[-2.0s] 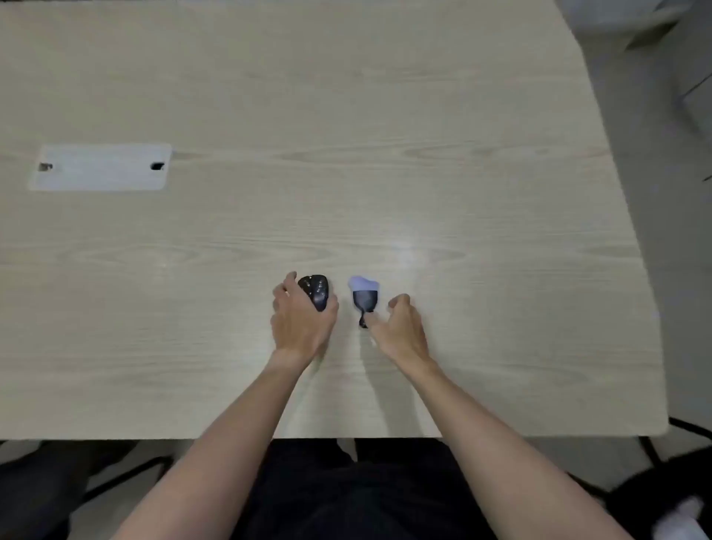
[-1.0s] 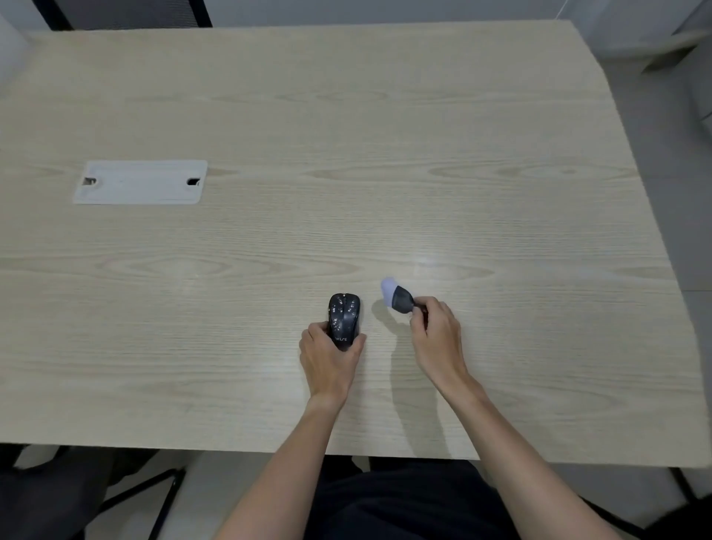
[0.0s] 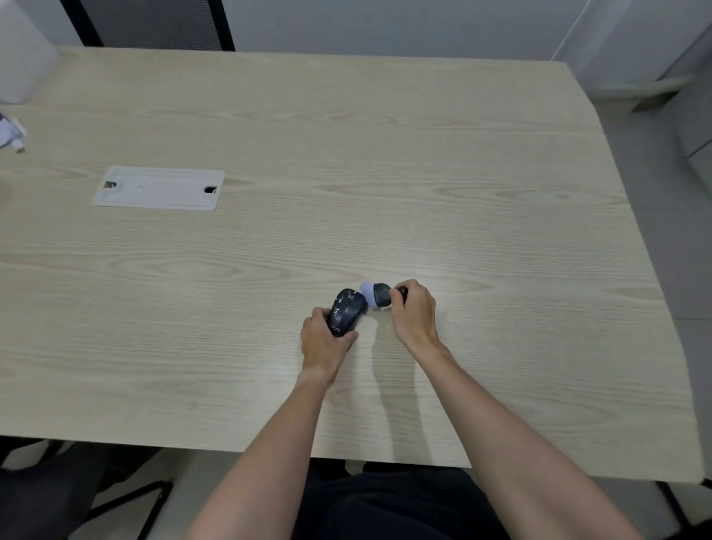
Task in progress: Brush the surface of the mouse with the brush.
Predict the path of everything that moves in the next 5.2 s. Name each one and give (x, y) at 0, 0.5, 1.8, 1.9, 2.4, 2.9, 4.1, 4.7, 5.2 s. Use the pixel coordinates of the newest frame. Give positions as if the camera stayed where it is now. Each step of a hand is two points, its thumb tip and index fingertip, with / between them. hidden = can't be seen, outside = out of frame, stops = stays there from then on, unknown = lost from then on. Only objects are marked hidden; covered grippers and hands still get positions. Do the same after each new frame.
black computer mouse: (346, 312) (344, 300) (337, 296) (336, 300) (341, 295) (336, 293) (341, 291) (343, 292) (343, 298)
black brush with lavender bristles: (382, 295) (367, 285) (340, 296) (348, 282) (354, 267) (348, 286) (356, 271) (368, 268) (364, 276)
left hand: (360, 335)/(336, 318) (353, 325)/(336, 304) (345, 318)/(333, 292) (348, 319)/(333, 292) (350, 321)/(333, 293) (352, 314)/(333, 297) (348, 316)/(333, 297) (342, 318)/(333, 295) (338, 321)/(334, 291)
right hand: (397, 291)/(392, 294) (383, 277)/(380, 281) (346, 285)/(347, 290) (357, 273)/(356, 280) (363, 258)/(363, 264) (361, 281)/(360, 284) (366, 261)/(365, 265) (380, 257)/(379, 263) (376, 262)/(375, 267)

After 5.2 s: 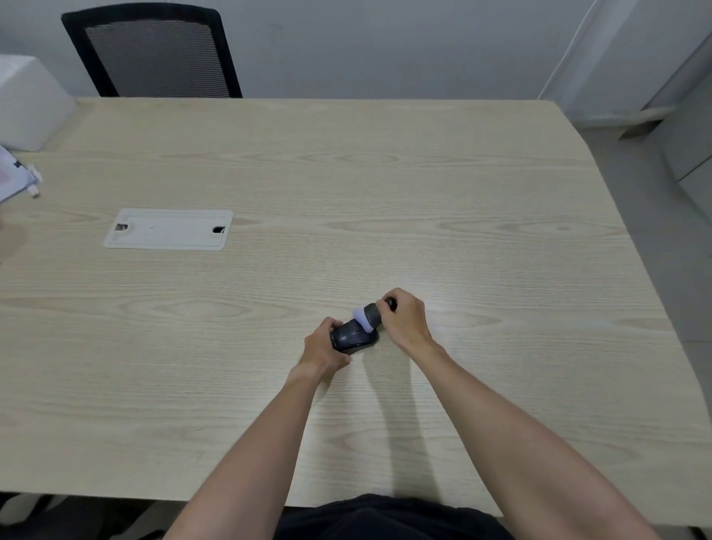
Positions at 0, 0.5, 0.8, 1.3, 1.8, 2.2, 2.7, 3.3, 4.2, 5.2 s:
black brush with lavender bristles: (373, 314) (389, 319) (391, 325) (379, 327) (379, 322) (374, 324) (360, 342) (370, 331) (389, 328) (383, 328)
left hand: (348, 361)/(343, 330) (348, 360)/(342, 331) (351, 358)/(341, 331) (355, 355)/(338, 334) (359, 352)/(336, 336) (361, 355)/(335, 341) (361, 354)/(335, 340) (354, 363)/(336, 340) (359, 348)/(343, 320) (349, 355)/(345, 326)
right hand: (385, 301)/(383, 306) (402, 310)/(399, 315) (399, 316)/(400, 320) (390, 321)/(390, 325) (384, 318)/(387, 322) (380, 326)/(383, 329) (373, 338)/(376, 338) (383, 324)/(383, 327) (399, 322)/(401, 326) (392, 321)/(391, 325)

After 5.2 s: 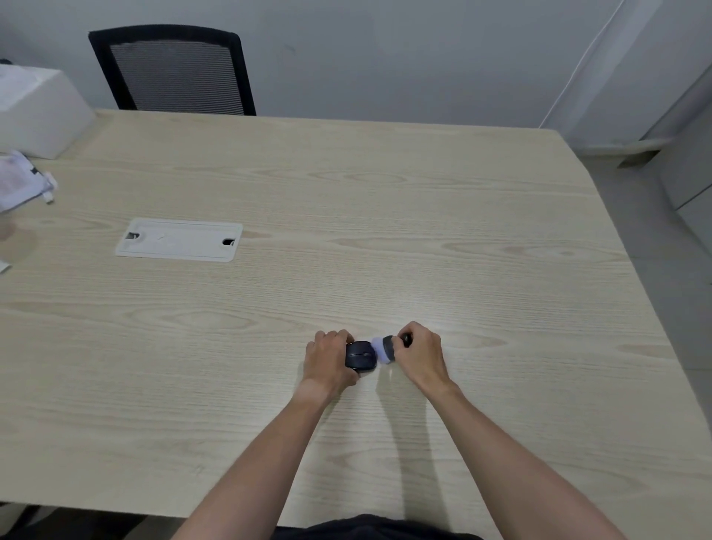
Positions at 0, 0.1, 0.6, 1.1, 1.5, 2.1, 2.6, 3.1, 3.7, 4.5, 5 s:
black brush with lavender bristles: (389, 346) (390, 341) (379, 346) (371, 362) (389, 353) (382, 356) (377, 345) (346, 354) (385, 342) (375, 354) (368, 360)
left hand: (354, 372)/(351, 343) (353, 373)/(351, 343) (347, 375)/(352, 345) (338, 374)/(337, 340) (334, 374)/(336, 353) (333, 374)/(336, 351) (349, 370)/(335, 358) (347, 377)/(333, 360) (350, 368)/(355, 325) (345, 378)/(354, 332) (343, 374)/(349, 335)
right hand: (399, 339)/(397, 343) (401, 334)/(400, 338) (391, 340)/(391, 344) (382, 360)/(384, 362) (394, 356)/(399, 360) (388, 358)/(397, 364) (384, 343)/(388, 350) (351, 353)/(357, 355) (387, 339)/(392, 348) (379, 355)/(386, 363) (374, 359)/(382, 367)

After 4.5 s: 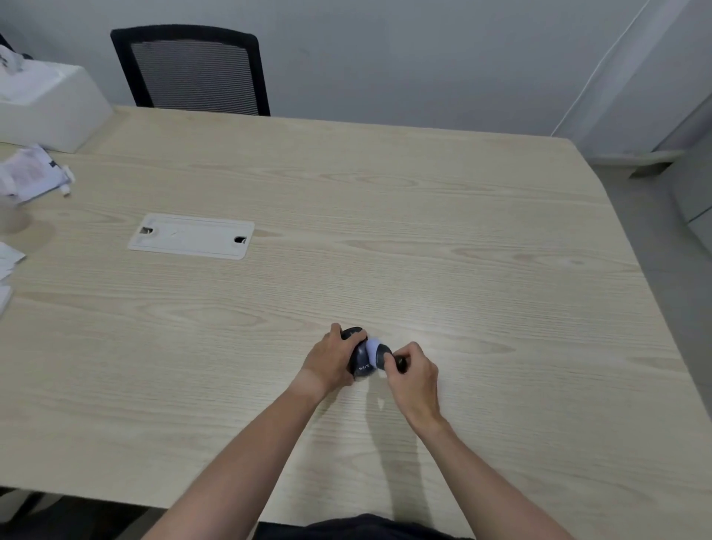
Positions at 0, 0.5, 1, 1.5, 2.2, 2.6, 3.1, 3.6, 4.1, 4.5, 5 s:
black computer mouse: (358, 353) (358, 352) (363, 358) (360, 361) (356, 357) (357, 347) (360, 346) (359, 344) (359, 341) (355, 340) (354, 338)
left hand: (352, 379)/(362, 334) (351, 375)/(358, 336) (349, 371)/(353, 335) (340, 358)/(352, 342) (347, 369)/(347, 339) (359, 367)/(345, 344) (354, 365)/(342, 341) (356, 365)/(342, 344) (357, 369)/(342, 350) (359, 365)/(341, 348) (363, 362)/(340, 348)
right hand: (388, 357)/(395, 366) (383, 361)/(391, 370) (397, 354)/(403, 363) (390, 362)/(397, 368) (391, 365)/(398, 372) (388, 347)/(394, 354) (394, 344)/(400, 350) (385, 347)/(392, 353) (379, 360)/(386, 362) (383, 355)/(389, 357) (385, 353)/(389, 355)

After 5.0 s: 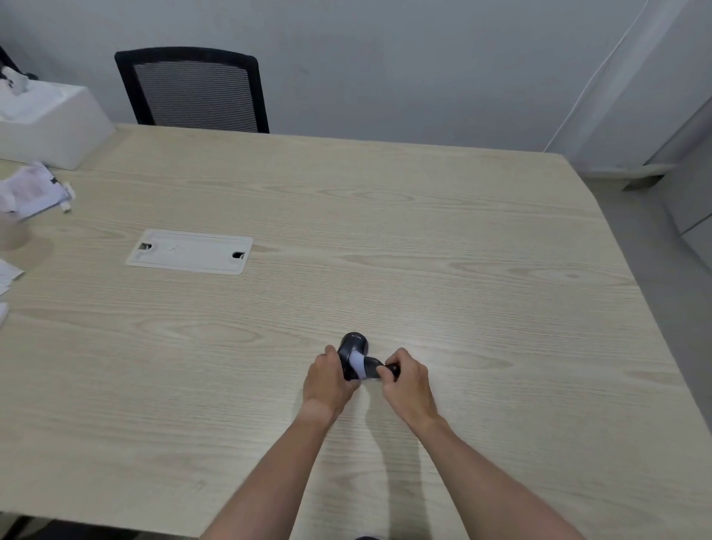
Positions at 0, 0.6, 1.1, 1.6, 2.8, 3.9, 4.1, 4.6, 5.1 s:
black computer mouse: (352, 354) (355, 356) (357, 363) (357, 367) (357, 370) (354, 373) (355, 372) (353, 385) (347, 378)
black brush with lavender bristles: (372, 367) (362, 366) (379, 337) (376, 342) (376, 355) (377, 364) (385, 357) (365, 364) (378, 370)
left hand: (360, 378)/(337, 364) (354, 385)/(339, 366) (347, 387)/(340, 369) (340, 385)/(340, 368) (348, 382)/(351, 354) (335, 385)/(353, 355) (338, 396)/(353, 357) (332, 398)/(353, 369) (378, 396)/(331, 368)
right hand: (383, 369)/(386, 371) (371, 360)/(375, 363) (383, 331)/(385, 338) (387, 336)/(388, 341) (383, 343)/(385, 348) (388, 358)/(391, 363) (391, 352)/(394, 359) (373, 356)/(377, 360) (382, 362)/(385, 366)

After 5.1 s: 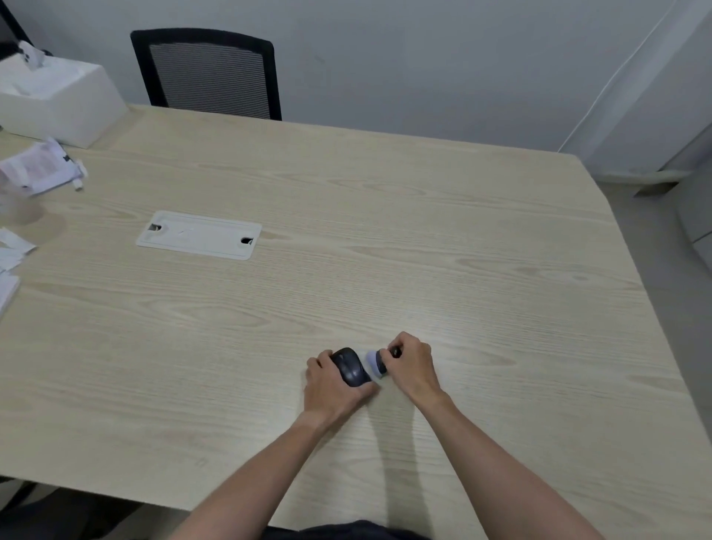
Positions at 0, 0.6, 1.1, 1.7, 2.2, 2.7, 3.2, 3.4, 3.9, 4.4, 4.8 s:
black computer mouse: (350, 366) (356, 369) (352, 367) (355, 369) (356, 370) (359, 370) stops
black brush with lavender bristles: (382, 360) (360, 353) (371, 357) (362, 342) (364, 350) (384, 346) (384, 349) (392, 355) (392, 351) (391, 378) (386, 374)
left hand: (381, 385)/(335, 356) (373, 391)/(344, 358) (374, 384)/(344, 359) (376, 390)/(349, 379) (376, 391)/(352, 378) (376, 395)/(353, 380) (375, 397)/(355, 379) (372, 398)/(357, 379) (371, 401)/(360, 381) (367, 397)/(355, 384) (370, 397)/(355, 385)
right hand: (386, 352)/(389, 356) (368, 345)/(371, 350) (376, 347)/(379, 352) (367, 332)/(371, 338) (369, 339)/(373, 345) (390, 337)/(393, 343) (391, 342)/(394, 348) (398, 347)/(400, 352) (399, 343)/(401, 349) (403, 377)/(405, 379) (396, 375)/(400, 377)

